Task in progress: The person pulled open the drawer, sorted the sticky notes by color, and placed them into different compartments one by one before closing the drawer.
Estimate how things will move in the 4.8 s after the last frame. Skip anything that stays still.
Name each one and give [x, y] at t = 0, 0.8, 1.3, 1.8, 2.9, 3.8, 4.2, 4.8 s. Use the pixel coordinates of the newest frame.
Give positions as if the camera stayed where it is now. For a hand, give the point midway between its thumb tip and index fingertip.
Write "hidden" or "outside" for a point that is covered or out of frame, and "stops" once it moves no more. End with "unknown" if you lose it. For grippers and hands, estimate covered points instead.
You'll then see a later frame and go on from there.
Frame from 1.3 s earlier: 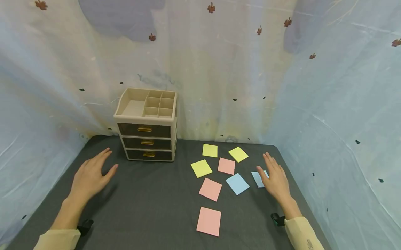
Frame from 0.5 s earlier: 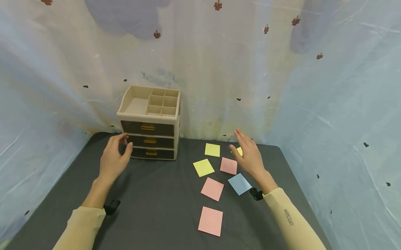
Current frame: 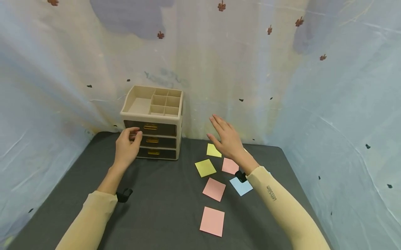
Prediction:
translucent dark drawer with gold handle: [150, 128] [150, 128] [151, 128] [151, 128] [150, 130] [147, 137] [146, 139] [144, 143]
left hand: [136, 131] [142, 127] [142, 127] [142, 127] [141, 132] [137, 143] [135, 147] [132, 153]
right hand: [206, 126] [178, 111] [173, 109] unknown

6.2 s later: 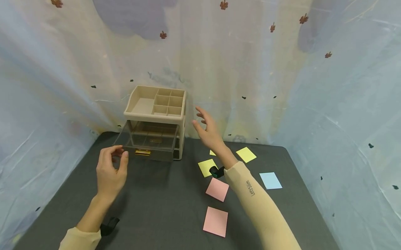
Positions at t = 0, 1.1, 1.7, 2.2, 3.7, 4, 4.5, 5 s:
pink sticky note pad: [216, 222] [216, 222] [216, 222] [216, 222] [216, 224] [216, 223] [215, 215] [210, 202]
left hand: [120, 149] [119, 112] [128, 105] unknown
right hand: [191, 113] [218, 187] [220, 215] [219, 221] [220, 218] [220, 216] [221, 209] [218, 199]

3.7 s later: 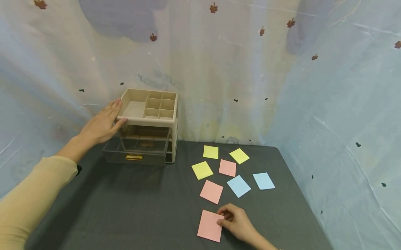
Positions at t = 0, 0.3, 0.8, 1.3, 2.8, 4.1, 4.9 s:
pink sticky note pad: [211, 226] [210, 225] [209, 217] [204, 205] [184, 159] [138, 136] [127, 146]
right hand: [214, 220] [214, 218] [215, 211] [212, 201] [194, 157] [146, 133] [130, 141]

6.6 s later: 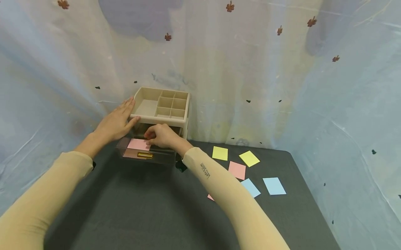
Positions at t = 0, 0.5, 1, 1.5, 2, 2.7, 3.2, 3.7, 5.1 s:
pink sticky note pad: [211, 197] [211, 197] [211, 197] [211, 197] [211, 197] [211, 197] [211, 197] [211, 197] [226, 203]
right hand: [142, 141] [138, 136] [144, 135] [164, 133] [197, 142] [222, 170] [224, 186] [222, 194] [222, 194]

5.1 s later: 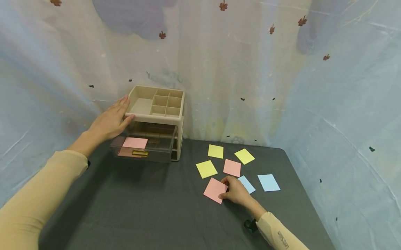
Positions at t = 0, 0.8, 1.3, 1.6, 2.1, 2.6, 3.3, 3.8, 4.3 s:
pink sticky note pad: [216, 190] [215, 190] [216, 184] [215, 178] [212, 168] [204, 157] [186, 144] [171, 135] [159, 134]
right hand: [217, 191] [220, 184] [221, 180] [220, 175] [217, 167] [210, 156] [194, 142] [178, 133] [165, 131]

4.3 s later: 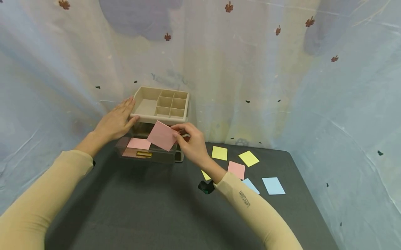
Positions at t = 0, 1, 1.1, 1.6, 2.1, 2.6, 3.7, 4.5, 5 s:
pink sticky note pad: [163, 136] [157, 148] [157, 148] [157, 149] [158, 148] [159, 148] stops
right hand: [168, 132] [157, 143] [157, 143] [157, 146] [158, 141] [159, 141] [161, 140] [183, 146] [204, 152]

